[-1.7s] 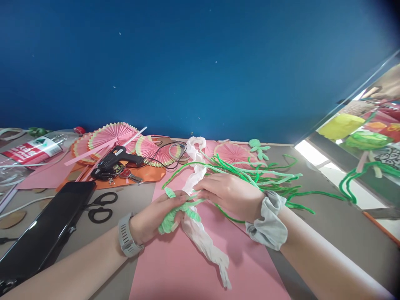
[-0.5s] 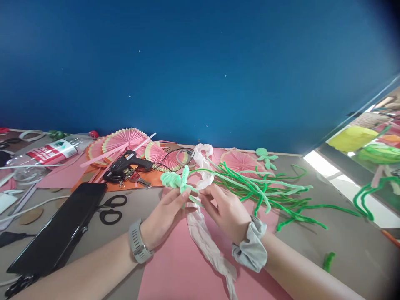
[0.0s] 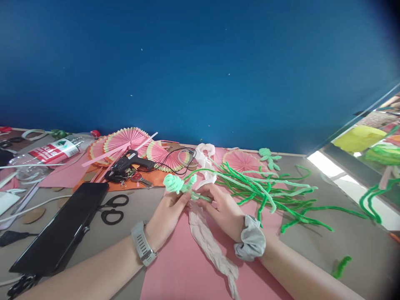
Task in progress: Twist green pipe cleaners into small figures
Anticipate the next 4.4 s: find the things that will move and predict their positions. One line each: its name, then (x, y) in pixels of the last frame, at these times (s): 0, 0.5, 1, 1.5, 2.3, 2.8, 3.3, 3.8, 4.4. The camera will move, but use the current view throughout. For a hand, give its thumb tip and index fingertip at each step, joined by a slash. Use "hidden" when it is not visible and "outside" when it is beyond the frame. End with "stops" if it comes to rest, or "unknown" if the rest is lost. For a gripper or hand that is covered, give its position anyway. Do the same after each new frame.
light green pipe cleaner figure: (181, 186) (184, 184) (182, 189) (175, 181) (178, 178) (179, 181) (180, 182) stops
left hand: (191, 192)/(195, 203) (190, 190)/(189, 210) (202, 209)/(203, 203) (187, 189)/(195, 200) (188, 186)/(196, 181) unknown
right hand: (200, 199)/(198, 194) (199, 194)/(201, 197) (195, 200)/(197, 200) (231, 176)/(227, 174) (227, 177)/(220, 172) (204, 199)/(200, 198) (206, 208)/(198, 203) (206, 215)/(193, 211) (203, 210)/(198, 210)

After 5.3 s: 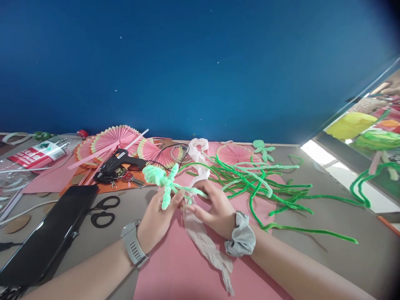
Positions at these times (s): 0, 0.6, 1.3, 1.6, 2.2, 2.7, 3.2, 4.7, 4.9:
light green pipe cleaner figure: (168, 182) (167, 184) (167, 185) (166, 183) (179, 178) (181, 180) (184, 185) (182, 180) (180, 181)
left hand: (184, 193)/(182, 205) (183, 196)/(188, 196) (182, 195)/(182, 205) (181, 193)/(181, 202) (185, 194)/(192, 188) (182, 190)/(188, 198) (187, 194)/(187, 209) (185, 191)/(192, 187) (185, 191)/(191, 186)
right hand: (188, 206)/(194, 193) (188, 207)/(189, 205) (189, 201)/(189, 206) (189, 200)/(188, 208) (191, 197)/(194, 202) (193, 204)/(193, 207) (197, 194)/(192, 193) (193, 198)/(189, 193) (196, 194)/(190, 192)

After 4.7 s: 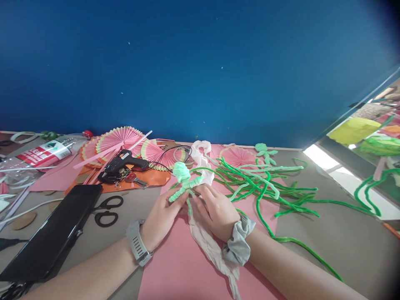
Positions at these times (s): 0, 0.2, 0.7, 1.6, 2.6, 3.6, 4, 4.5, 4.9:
light green pipe cleaner figure: (185, 182) (184, 182) (181, 187) (182, 193) (177, 186) (183, 194) (183, 194) (180, 190) (172, 183)
left hand: (189, 193)/(195, 189) (189, 192)/(194, 188) (184, 188)/(184, 195) (191, 196)/(194, 200) (185, 190)/(186, 200) (192, 197)/(191, 209) (193, 199)/(193, 212) (188, 193)/(193, 205) (180, 186)/(183, 195)
right hand: (196, 200)/(192, 194) (199, 195)/(192, 193) (199, 198)/(191, 196) (200, 194)/(195, 197) (199, 196)/(191, 196) (198, 196)/(195, 200) (197, 191)/(199, 194) (195, 197)/(196, 201) (197, 197)/(187, 193)

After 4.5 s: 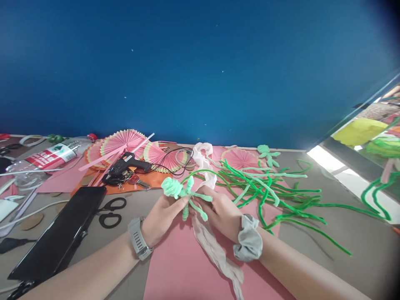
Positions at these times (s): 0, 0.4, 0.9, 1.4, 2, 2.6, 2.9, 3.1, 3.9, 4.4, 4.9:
light green pipe cleaner figure: (182, 193) (174, 185) (182, 193) (186, 193) (187, 199) (187, 198) (186, 196) (184, 192) (183, 189) stops
left hand: (190, 196)/(195, 207) (182, 188)/(185, 197) (186, 200)/(184, 208) (189, 196)/(191, 203) (194, 204)/(194, 211) (196, 206)/(197, 220) (193, 201)/(202, 213) (190, 198)/(200, 206) (187, 194)/(186, 219) (182, 192)/(181, 205) (183, 194)/(183, 200)
right hand: (197, 199)/(198, 203) (200, 199)/(190, 195) (201, 195)/(198, 197) (202, 194)/(197, 191) (201, 203)/(201, 205) (199, 201)/(201, 205) (199, 202)/(196, 201) (200, 200)/(194, 198) (199, 205)/(192, 199) (197, 213)/(189, 205) (196, 208)/(194, 208)

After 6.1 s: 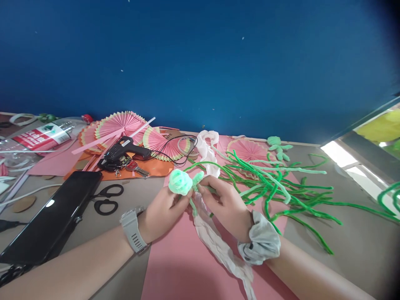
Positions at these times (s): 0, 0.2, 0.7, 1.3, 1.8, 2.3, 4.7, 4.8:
left hand: (191, 190)/(194, 200) (192, 189)/(194, 199) (193, 189)/(194, 200) (195, 191)/(199, 201) (196, 194)/(191, 197) (194, 189)/(196, 189) (187, 185)/(187, 196) (188, 186)/(187, 201)

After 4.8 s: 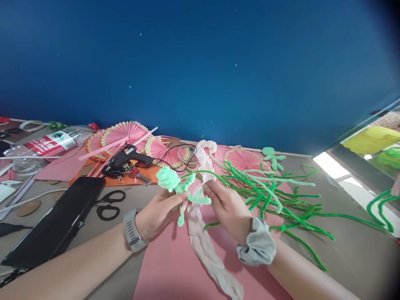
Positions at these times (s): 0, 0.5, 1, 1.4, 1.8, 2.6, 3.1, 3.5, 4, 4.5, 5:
light green pipe cleaner figure: (179, 187) (182, 195) (181, 196) (182, 185) (172, 182) (176, 189) (171, 181) (174, 184) (179, 186) (177, 189) (172, 180)
left hand: (188, 192)/(187, 207) (185, 193)/(187, 197) (189, 195)/(188, 196) (192, 191)/(199, 190) (185, 187)/(191, 185) (182, 190)/(187, 191) (185, 187)/(187, 198) (184, 195)/(188, 198) (190, 192)/(191, 207) (181, 196)/(188, 197) (185, 188)/(193, 192)
right hand: (206, 195)/(202, 201) (200, 211)/(194, 214) (196, 202)/(192, 209) (203, 186)/(200, 197) (196, 210)/(194, 214) (196, 214)/(195, 221) (198, 209)/(197, 218) (195, 212)/(194, 222) (202, 193)/(200, 202) (202, 199)/(199, 205) (200, 198)/(201, 205)

